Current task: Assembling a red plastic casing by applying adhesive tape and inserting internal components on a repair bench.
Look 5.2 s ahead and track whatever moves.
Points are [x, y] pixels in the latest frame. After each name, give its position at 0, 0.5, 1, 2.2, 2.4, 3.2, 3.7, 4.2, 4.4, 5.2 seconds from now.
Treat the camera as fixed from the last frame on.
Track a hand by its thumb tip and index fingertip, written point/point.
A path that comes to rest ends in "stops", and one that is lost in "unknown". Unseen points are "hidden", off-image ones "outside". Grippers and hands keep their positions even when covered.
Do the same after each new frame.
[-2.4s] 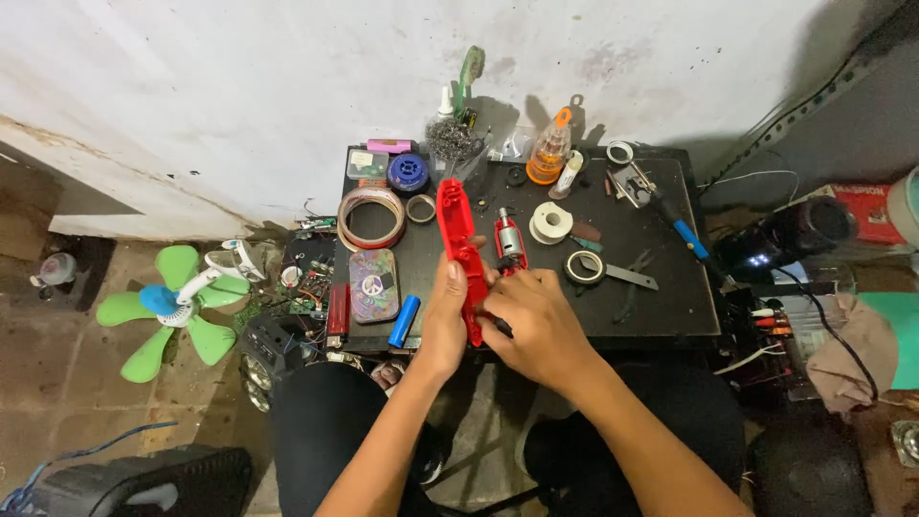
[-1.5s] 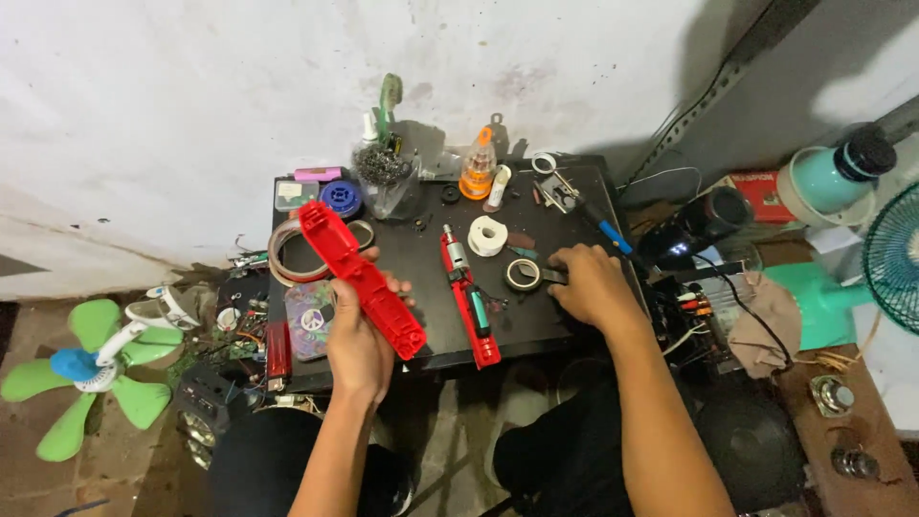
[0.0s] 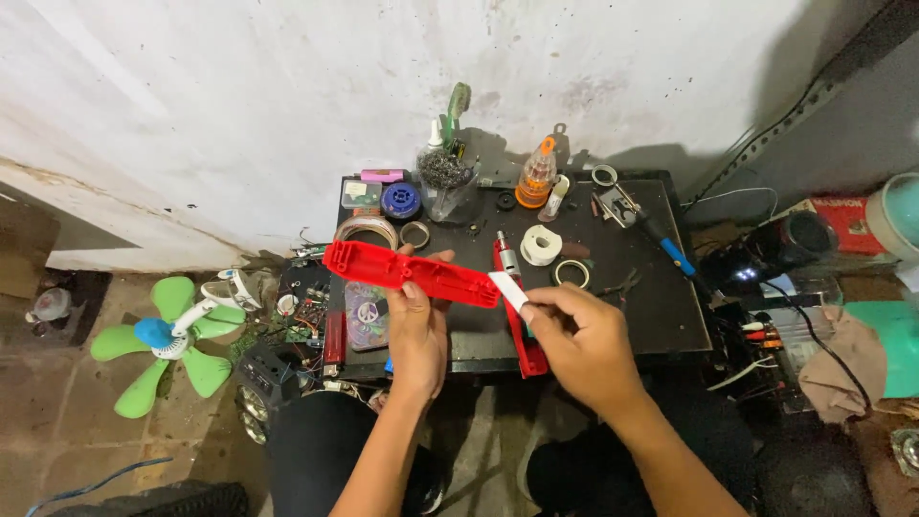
empty red plastic casing half: [412, 274] [415, 283] [417, 282] [420, 283] [419, 283] [421, 281] [423, 279] [427, 279] [427, 279] [428, 263]
metal cutter blade: [514, 296] [503, 307] [501, 306] [498, 310] [497, 311] [493, 312] [495, 311] [496, 313] [495, 314] [510, 317]
left hand: [402, 283]/[413, 248] [427, 282]/[409, 261] [450, 287]/[410, 257] [474, 298]/[407, 252] [473, 298]/[408, 253] [472, 300]/[413, 257] [472, 297]/[417, 258] [474, 299]/[424, 261] [474, 298]/[426, 260] [434, 280]/[428, 250]
right hand: [525, 311]/[521, 302] [515, 323]/[512, 314] [511, 320]/[510, 310] [511, 322]/[503, 313] [508, 326]/[500, 316] [510, 323]/[497, 317] [513, 321]/[500, 313] [510, 325]/[499, 315] [510, 324]/[498, 314] [517, 318]/[508, 305]

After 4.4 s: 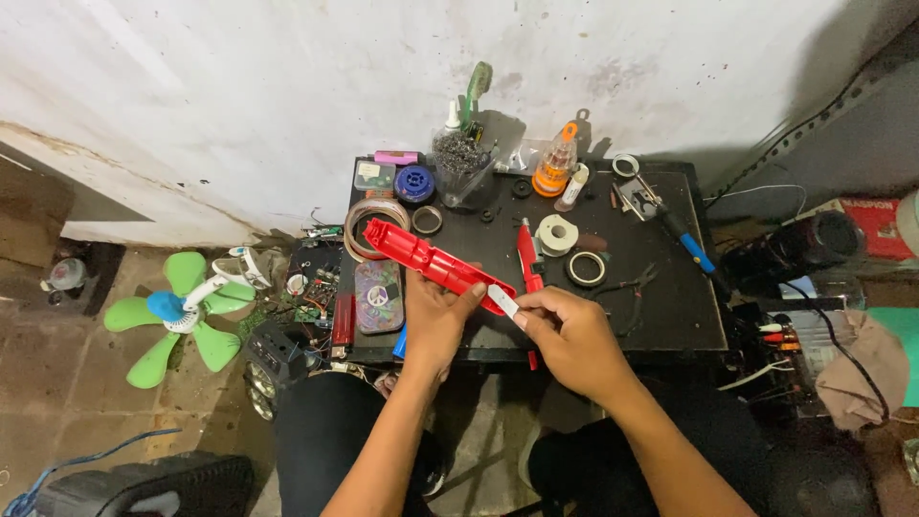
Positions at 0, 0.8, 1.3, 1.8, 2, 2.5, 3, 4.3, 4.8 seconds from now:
empty red plastic casing half: [438, 264] [440, 248] [460, 251] [467, 254] [456, 251] [465, 260] [492, 268] [502, 279] [511, 284]
metal cutter blade: [507, 303] [521, 307] [539, 317] [549, 282] [616, 269] [651, 301] stops
left hand: [485, 286]/[437, 246] [445, 266]/[439, 235] [471, 271]/[455, 232] [482, 279]/[464, 231] [463, 274]/[458, 234] [453, 276]/[468, 246] [496, 288]/[489, 257] [508, 295]/[494, 269] [515, 294]/[521, 290]
right hand: [521, 314]/[509, 303] [529, 309]/[519, 295] [535, 315]/[529, 310] [564, 295]/[554, 288] [620, 266]/[617, 253] [658, 301]/[668, 289] [502, 342]/[498, 327] [499, 338]/[503, 342] [516, 318]/[521, 327]

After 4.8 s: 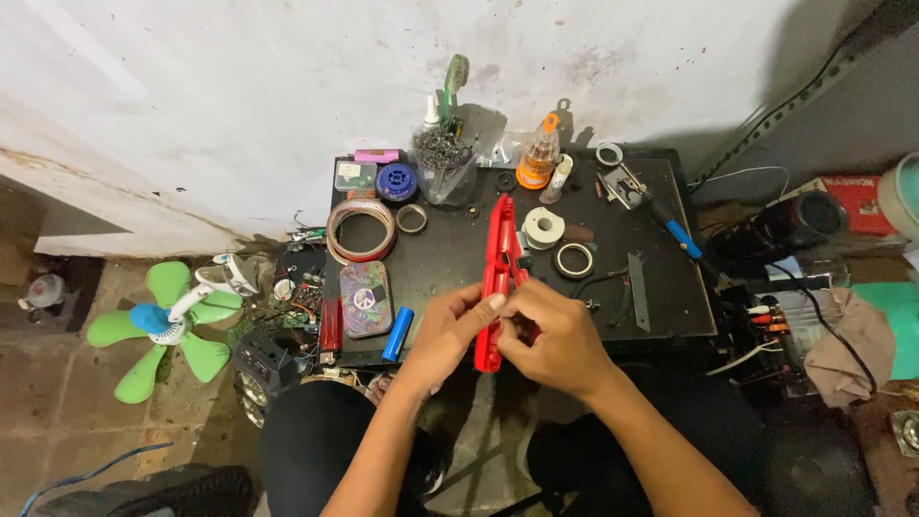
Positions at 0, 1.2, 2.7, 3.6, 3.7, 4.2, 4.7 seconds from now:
empty red plastic casing half: [495, 283] [461, 281] stops
red double-sided tape roll: [360, 233] [360, 233] [355, 228] [422, 239] [461, 255] [474, 261] [483, 254]
left hand: [501, 292]/[508, 287] [460, 297]/[445, 286] [391, 245]/[373, 240] [433, 264]/[462, 252] [486, 300]/[500, 270] [505, 294]/[506, 288] [505, 289]/[502, 283]
right hand: [503, 317]/[508, 325] [543, 305]/[541, 304] [520, 416]/[515, 433] [538, 296]/[532, 280] [542, 289]/[534, 275] [527, 291]/[518, 281] [509, 298]/[505, 277]

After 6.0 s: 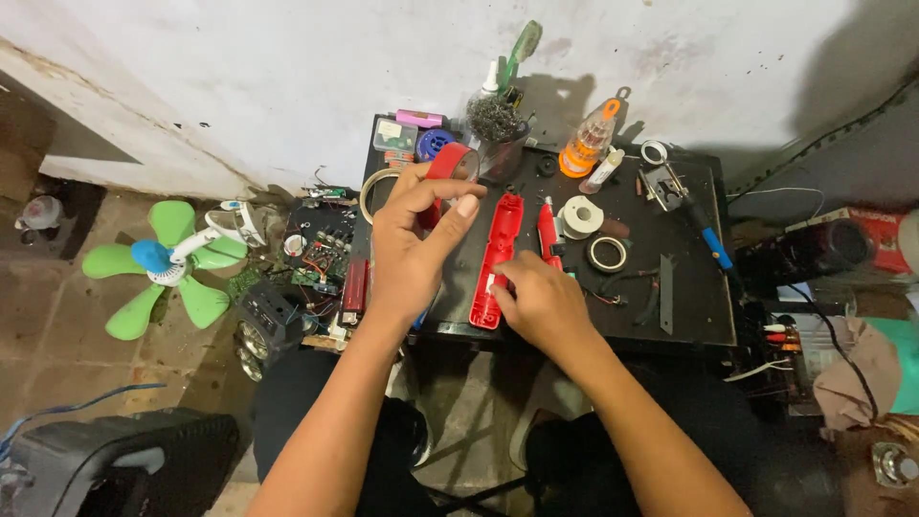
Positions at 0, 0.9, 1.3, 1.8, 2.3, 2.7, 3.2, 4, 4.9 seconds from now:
empty red plastic casing half: [497, 261] [497, 261] [497, 261] [497, 261] [528, 228] [543, 219] [553, 225] [533, 222] [529, 223]
red double-sided tape roll: [447, 184] [450, 211] [445, 233] [411, 222] stops
left hand: [473, 200]/[478, 190] [479, 245]/[487, 228] [480, 267]/[482, 249] [467, 255]/[454, 244] [494, 189]/[527, 181] [513, 195]/[567, 192] [533, 198]/[577, 200] [506, 187]/[558, 193] [502, 183]/[554, 195]
right hand: [495, 289]/[496, 275] [494, 292]/[492, 277] [493, 289]/[497, 273] [510, 280]/[510, 274] [549, 266]/[539, 262] [553, 253]/[547, 247] [559, 256]/[550, 250] [544, 258]/[530, 251] [530, 256]/[525, 250]

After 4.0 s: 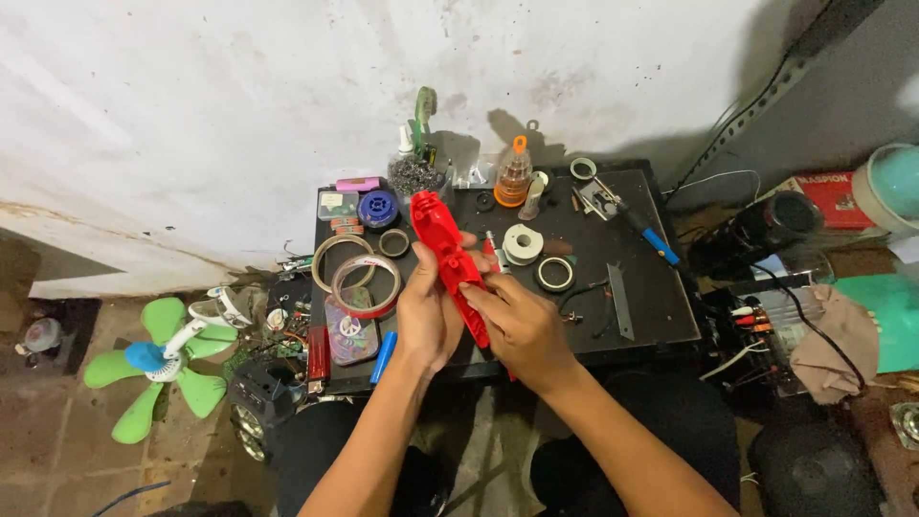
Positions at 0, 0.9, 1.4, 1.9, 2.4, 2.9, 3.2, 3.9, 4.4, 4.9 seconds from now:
empty red plastic casing half: [452, 267] [449, 269] [448, 268] [435, 263] [424, 261] [409, 255] [406, 256] [388, 264] [464, 292] [461, 308]
left hand: [415, 242]/[474, 235] [413, 239]/[472, 236] [415, 236]/[468, 235] [392, 233]/[454, 230] [373, 231]/[439, 225] [357, 228]/[423, 217] [353, 230]/[420, 219] [342, 239]/[400, 230] [417, 252]/[468, 257] [390, 314]/[379, 304]
right hand: [471, 297]/[458, 294] [457, 299]/[451, 294] [457, 299]/[456, 301] [457, 307]/[455, 307] [459, 312]/[456, 313] [466, 320]/[469, 317] [483, 315]/[491, 313] [495, 420]/[497, 413] [479, 326]/[479, 329] [475, 338]/[477, 297]

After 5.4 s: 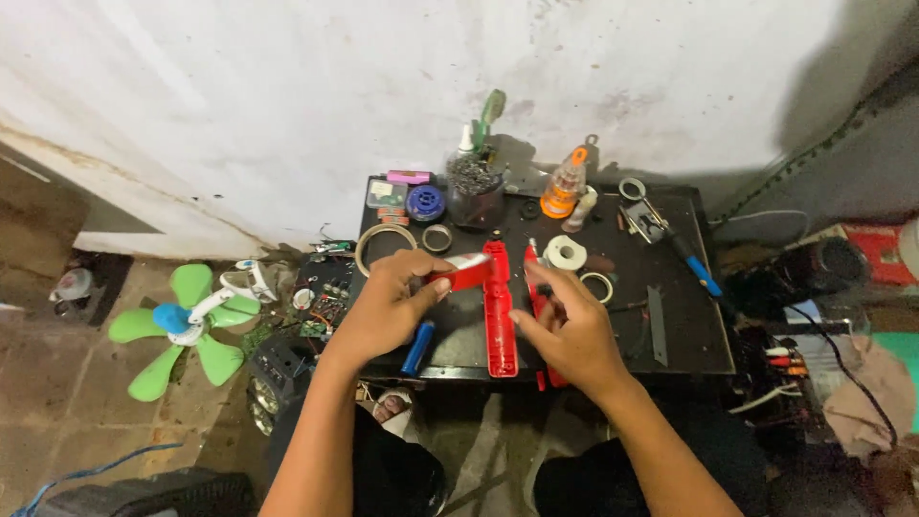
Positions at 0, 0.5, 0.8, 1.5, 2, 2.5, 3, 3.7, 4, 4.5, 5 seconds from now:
red double-sided tape roll: [457, 273] [526, 283] [525, 277] [533, 290] [545, 292] [549, 314] [555, 327] [563, 306] [583, 289] [579, 283] [572, 283]
left hand: [448, 282]/[458, 279] [490, 264]/[502, 250] [493, 270]/[489, 248] [509, 285]/[527, 266] [532, 300]/[535, 271] [533, 316]/[531, 283] [529, 306]/[530, 295] [503, 285]/[509, 298] [527, 293]/[529, 305] [529, 293]/[518, 270] [534, 300]/[532, 273]
right hand: [519, 313]/[526, 266] [540, 311]/[545, 287] [538, 304]/[543, 282] [535, 305]/[538, 275] [559, 288]/[559, 256] [556, 290]/[547, 265] [558, 292]/[545, 277] [579, 275]/[569, 259] [606, 264]/[595, 240] [608, 262]/[598, 239] [605, 270]/[592, 244]

